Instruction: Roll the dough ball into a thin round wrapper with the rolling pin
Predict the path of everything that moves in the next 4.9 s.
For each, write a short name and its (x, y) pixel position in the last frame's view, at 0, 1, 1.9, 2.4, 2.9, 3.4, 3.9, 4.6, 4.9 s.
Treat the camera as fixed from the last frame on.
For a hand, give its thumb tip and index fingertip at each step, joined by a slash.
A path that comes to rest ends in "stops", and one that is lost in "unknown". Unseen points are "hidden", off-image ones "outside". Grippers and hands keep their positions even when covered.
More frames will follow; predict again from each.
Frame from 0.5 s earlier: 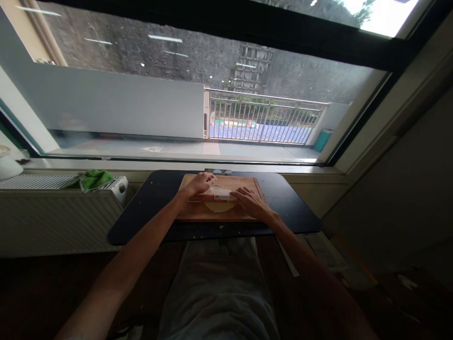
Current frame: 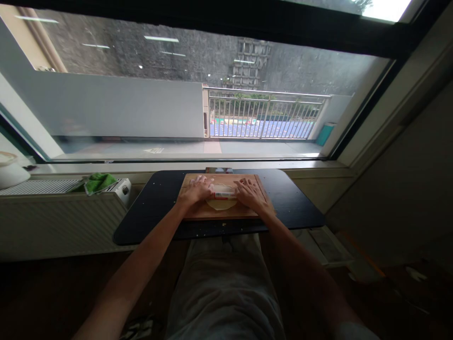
wooden rolling pin with red label: (223, 195) (222, 199) (225, 200) (223, 198) (227, 203) (225, 199) (227, 202) (229, 203) (227, 198)
left hand: (211, 186)/(212, 182) (209, 191)/(209, 186) (214, 199)/(211, 195) (213, 194)/(210, 193) (217, 204)/(211, 197) (216, 198)/(211, 194) (221, 205)/(213, 196) (222, 207)/(217, 197) (220, 197)/(215, 191)

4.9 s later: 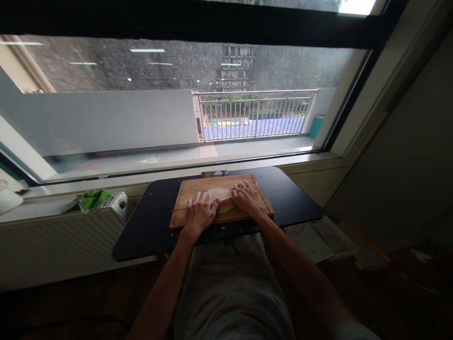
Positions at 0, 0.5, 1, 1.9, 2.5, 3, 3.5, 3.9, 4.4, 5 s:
wooden rolling pin with red label: (224, 201) (228, 208) (225, 202) (222, 204) (225, 204) (231, 206) (225, 207) (232, 208) (229, 207) (219, 203)
left hand: (217, 201)/(212, 196) (218, 207)/(215, 198) (217, 198)/(214, 194) (219, 215)/(213, 201) (223, 221)/(217, 204) (231, 235)/(228, 214) (218, 232)/(220, 210) (230, 242)/(237, 218) (223, 235)/(234, 218) (202, 210)/(207, 203)

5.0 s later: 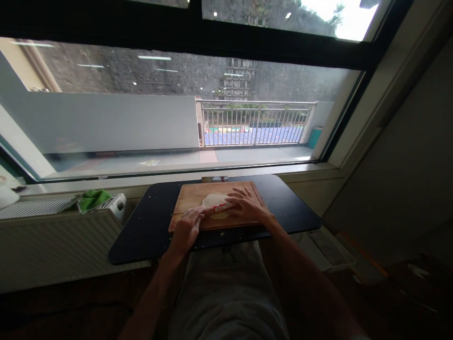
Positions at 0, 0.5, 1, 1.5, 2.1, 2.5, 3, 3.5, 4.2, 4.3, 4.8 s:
wooden rolling pin with red label: (218, 208) (227, 193) (227, 191) (221, 196) (215, 195) (217, 198) (218, 203) (216, 201) (215, 199) (216, 202) (218, 205)
left hand: (201, 214)/(207, 207) (204, 202)/(200, 201) (213, 200)/(210, 192) (209, 182)/(209, 187) (200, 192)/(204, 189) (203, 196)/(204, 198) (203, 201)/(203, 202) (203, 197)/(205, 199) (202, 195)/(202, 195) (202, 197)/(202, 197) (205, 205)/(204, 199)
right hand: (228, 208)/(224, 200) (242, 196)/(238, 190) (243, 196)/(240, 190) (237, 197)/(233, 192) (228, 186)/(226, 184) (230, 191)/(226, 184) (230, 198)/(228, 187) (228, 193)/(227, 182) (227, 190)/(227, 181) (228, 191)/(228, 181) (231, 197)/(228, 186)

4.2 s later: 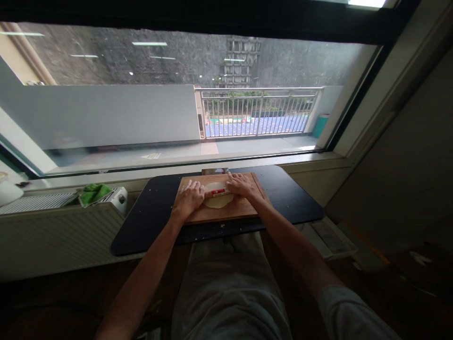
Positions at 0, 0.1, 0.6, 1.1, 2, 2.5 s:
wooden rolling pin with red label: (216, 192) (217, 195) (219, 198) stops
left hand: (202, 188)/(202, 188) (202, 190)/(203, 190) (205, 198)/(205, 192) (205, 197)/(205, 194) (209, 203)/(209, 198) (206, 197)/(207, 191)

